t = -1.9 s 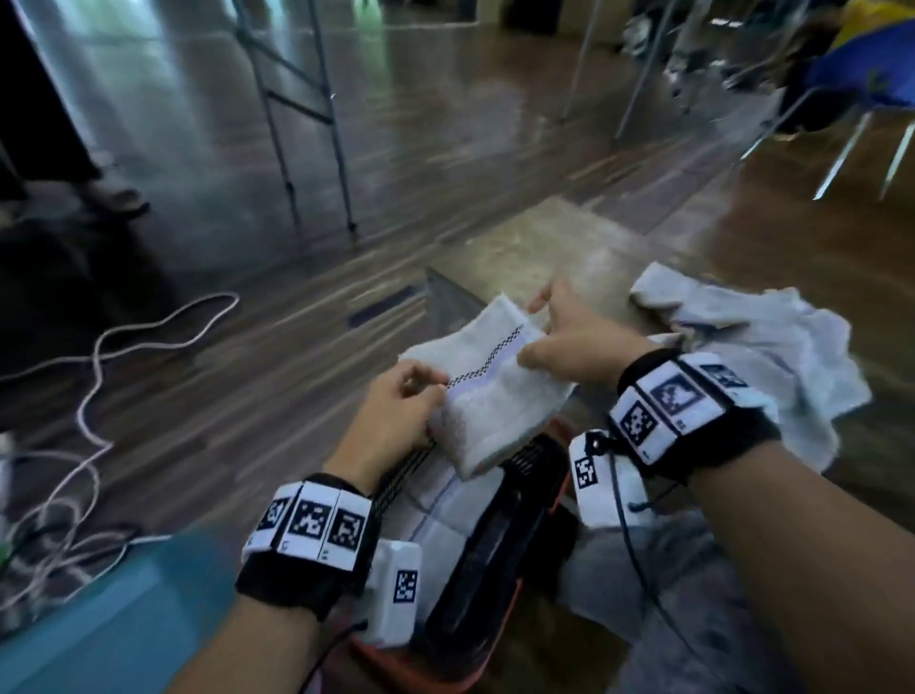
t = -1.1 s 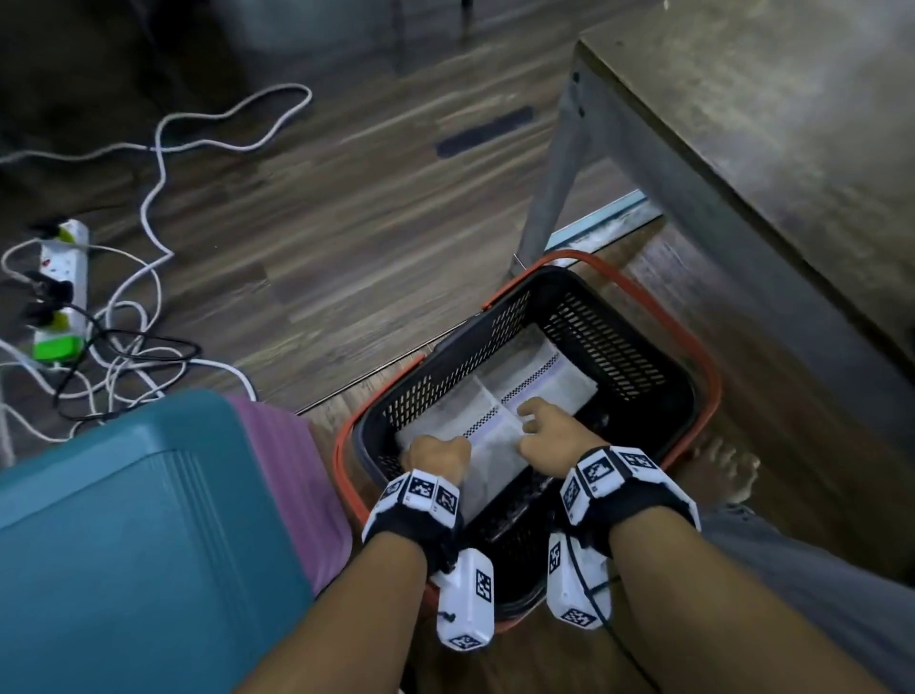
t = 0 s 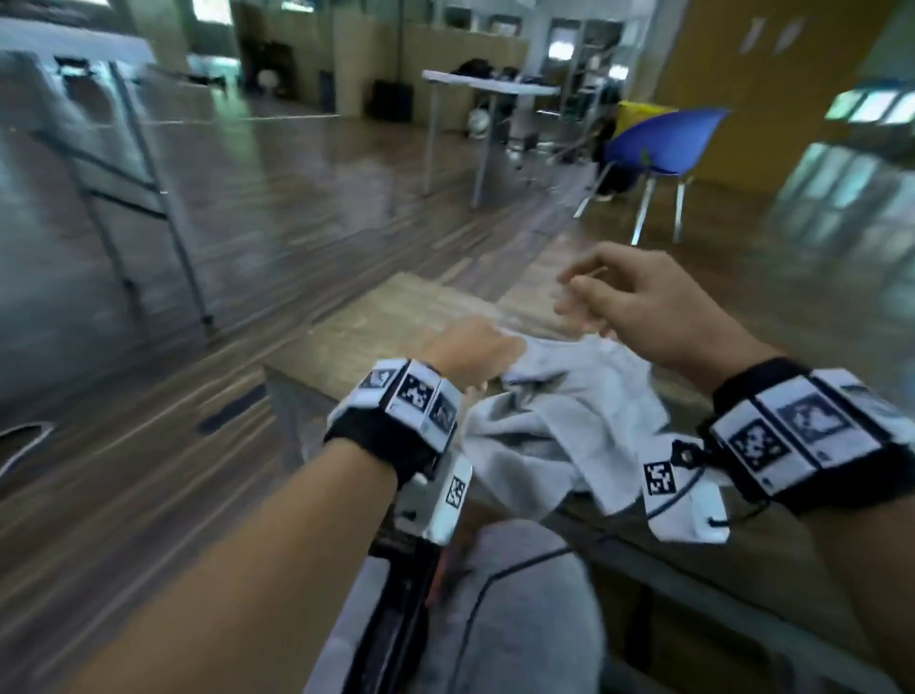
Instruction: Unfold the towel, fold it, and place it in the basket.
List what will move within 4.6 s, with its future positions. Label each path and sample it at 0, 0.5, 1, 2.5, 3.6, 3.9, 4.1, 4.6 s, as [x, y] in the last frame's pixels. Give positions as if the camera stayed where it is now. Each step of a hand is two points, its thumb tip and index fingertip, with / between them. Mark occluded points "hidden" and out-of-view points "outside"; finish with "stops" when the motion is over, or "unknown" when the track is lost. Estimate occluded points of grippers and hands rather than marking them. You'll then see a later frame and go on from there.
white towel with checkered stripe: [586, 401] [611, 393] [721, 442] [830, 485] [810, 496] [808, 503] [804, 502] [846, 463]
left hand: [512, 349]/[501, 371] [598, 421]/[596, 413] [805, 392]/[800, 388] [861, 389]/[850, 396] [839, 455]/[882, 445] [832, 459]/[877, 458] [833, 450]/[855, 456] [751, 342]/[759, 357]
right hand: [572, 283]/[560, 288] [672, 444]/[670, 444] [757, 424]/[753, 409] outside/[900, 444] [870, 478]/[863, 422] [857, 484]/[855, 427] [867, 471]/[888, 479] outside

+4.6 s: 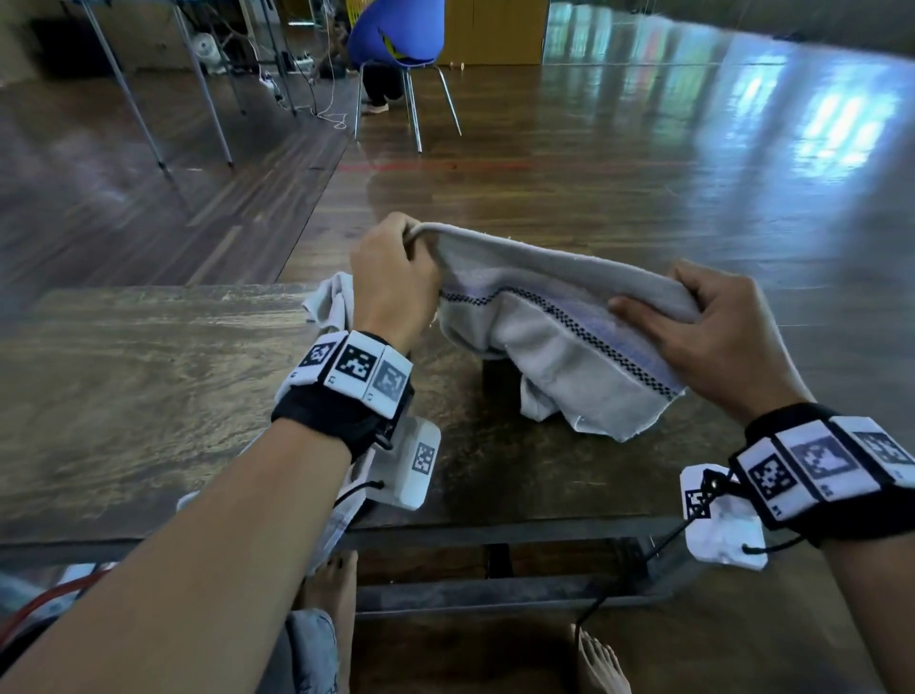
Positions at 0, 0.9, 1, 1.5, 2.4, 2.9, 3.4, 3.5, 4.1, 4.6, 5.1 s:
white towel with checkered stripe: [560, 326] [539, 433] [532, 406] [510, 227] [521, 286] [518, 332] [524, 324] [524, 323] [535, 398] [533, 423] [534, 414]
left hand: [413, 238]/[424, 253] [516, 403]/[503, 407] [506, 370]/[488, 380] [410, 200]/[419, 199] [414, 300]/[417, 308] [391, 345]/[393, 365] [422, 318]/[404, 345] [421, 316]/[406, 340] [428, 371]/[412, 390] [430, 427]/[409, 426] [421, 374]/[402, 387]
right hand: [607, 302]/[665, 324] [581, 397]/[591, 415] [571, 357]/[568, 374] [621, 186]/[608, 178] [666, 295]/[647, 288] [666, 356]/[645, 356] [687, 343]/[665, 343] [681, 339]/[659, 340] [655, 386]/[653, 404] [645, 421]/[679, 441] [640, 388]/[627, 397]

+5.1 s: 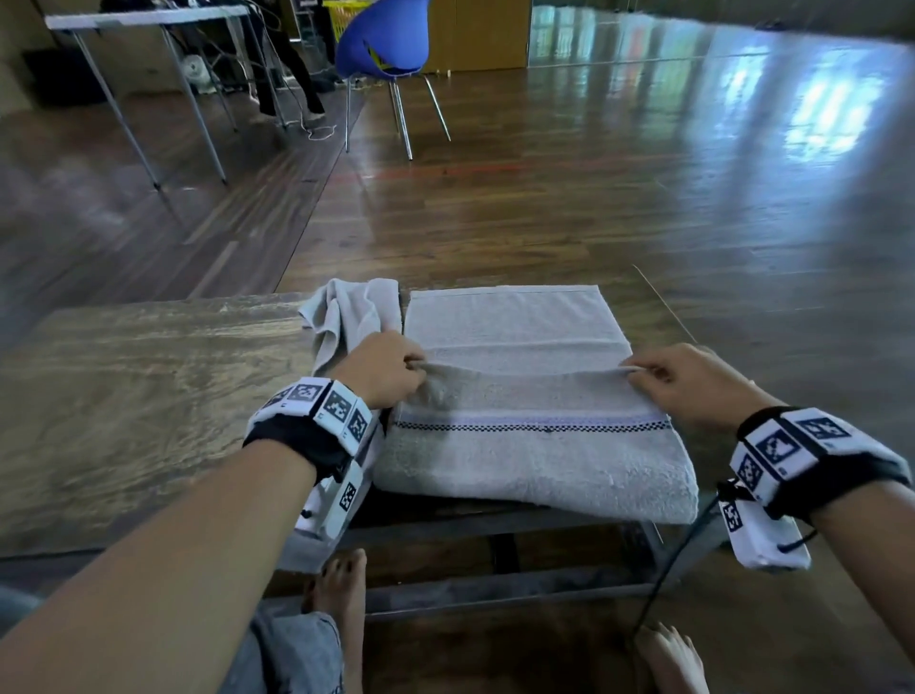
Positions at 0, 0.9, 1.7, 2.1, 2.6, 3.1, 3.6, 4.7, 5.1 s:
white towel with checkered stripe: [529, 403] [540, 430] [553, 428] [550, 414] [553, 414] [550, 417] [535, 439] [541, 412] [542, 411]
left hand: [417, 370]/[399, 384] [426, 380]/[408, 374] [539, 347]/[538, 339] [563, 325]/[547, 315] [545, 320]/[541, 315] [551, 319]/[557, 316] [537, 405]/[533, 395] [551, 301]/[552, 301] [560, 296]/[550, 298]
right hand: [632, 373]/[620, 383] [631, 376]/[634, 399] [598, 370]/[594, 373] [569, 344]/[559, 328] [587, 304]/[560, 317] [577, 327]/[568, 324] [551, 394]/[573, 403] [577, 312]/[559, 307] [565, 311]/[564, 305]

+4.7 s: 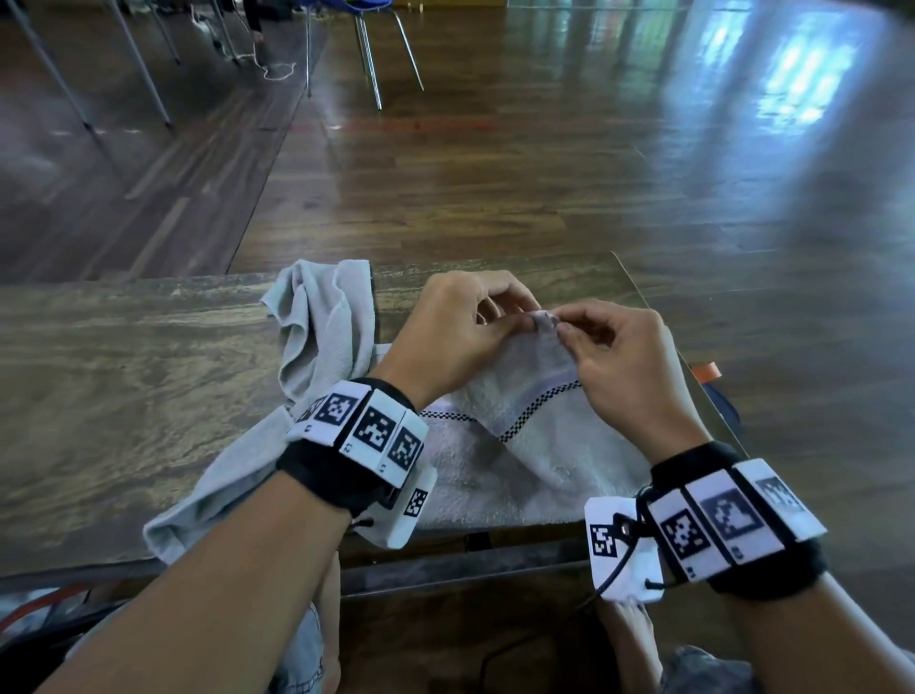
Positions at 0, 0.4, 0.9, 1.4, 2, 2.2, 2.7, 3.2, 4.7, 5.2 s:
white towel with checkered stripe: [522, 429] [523, 430] [526, 430] [522, 435] [527, 411] [534, 399] [522, 398] [530, 307] [513, 424] [518, 433]
left hand: [536, 317]/[537, 315] [544, 312]/[535, 313] [547, 312]/[533, 318] [545, 326]/[527, 337] [497, 337]/[459, 348] [453, 324]/[416, 345] [409, 318]/[406, 303] [414, 229]/[402, 233] [387, 398]/[372, 399] [387, 413]/[381, 413]
right hand: [560, 326]/[543, 320] [548, 325]/[548, 321] [548, 322]/[547, 321] [542, 321]/[538, 324] [651, 270]/[650, 279] [670, 275]/[668, 276] [663, 289]/[663, 300] [682, 243]/[681, 248] [590, 348]/[595, 353] [593, 363]/[604, 370]

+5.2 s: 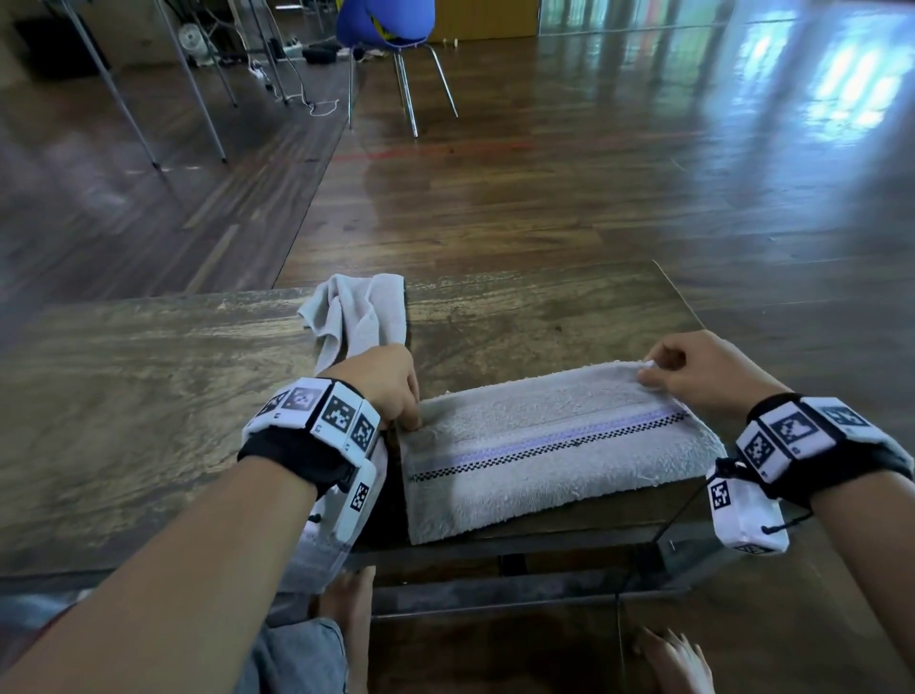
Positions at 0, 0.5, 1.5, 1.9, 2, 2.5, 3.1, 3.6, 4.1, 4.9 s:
white towel with checkered stripe: [555, 446] [566, 342] [564, 359] [565, 362] [566, 362] [555, 384] [551, 410] [551, 410] [548, 410] [565, 399]
left hand: [417, 423]/[411, 422] [436, 317]/[440, 314] [450, 378]/[426, 390] [440, 359]/[418, 374] [438, 365]/[413, 373] [500, 391]/[468, 409] [541, 434]/[520, 369] [508, 453]/[465, 373] [466, 473]/[496, 436] [510, 382]/[514, 386]
right hand: [635, 374]/[647, 380] [704, 291]/[706, 286] [696, 382]/[702, 396] [710, 360]/[710, 356] [711, 374]/[718, 370] [629, 391]/[653, 419] [552, 437]/[556, 378] [602, 425]/[641, 370] [614, 485]/[582, 405] [598, 545]/[563, 403]

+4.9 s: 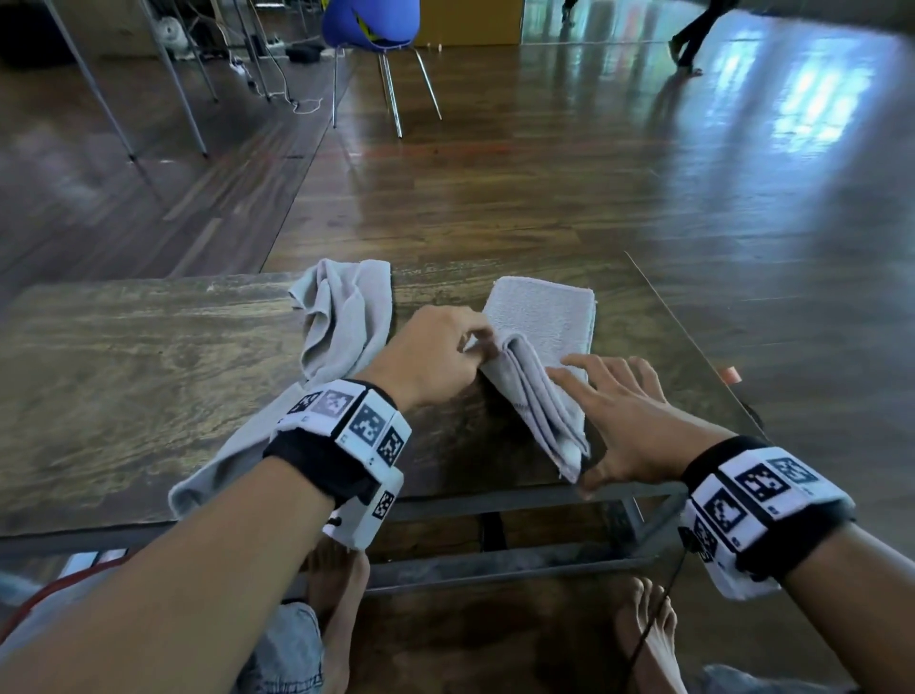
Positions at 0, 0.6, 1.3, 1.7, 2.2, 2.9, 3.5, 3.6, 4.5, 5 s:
white towel with checkered stripe: [540, 365] [531, 336] [517, 416] [514, 405] [516, 407] [513, 401] [520, 411] [520, 411] [416, 348] outside
left hand: [490, 349]/[494, 353] [468, 291]/[461, 319] [458, 375]/[450, 391] [459, 358]/[445, 374] [473, 351]/[472, 352] [506, 388]/[478, 353] [507, 385]/[492, 346] [501, 384]/[486, 344] [395, 293]/[391, 288] outside
right hand: [570, 497]/[539, 370] [535, 439]/[542, 340] [550, 397]/[552, 400] [539, 358]/[556, 369] [541, 362]/[546, 350] [557, 358]/[586, 380] [519, 408]/[533, 361] [524, 406]/[539, 360] [454, 284]/[490, 304] outside

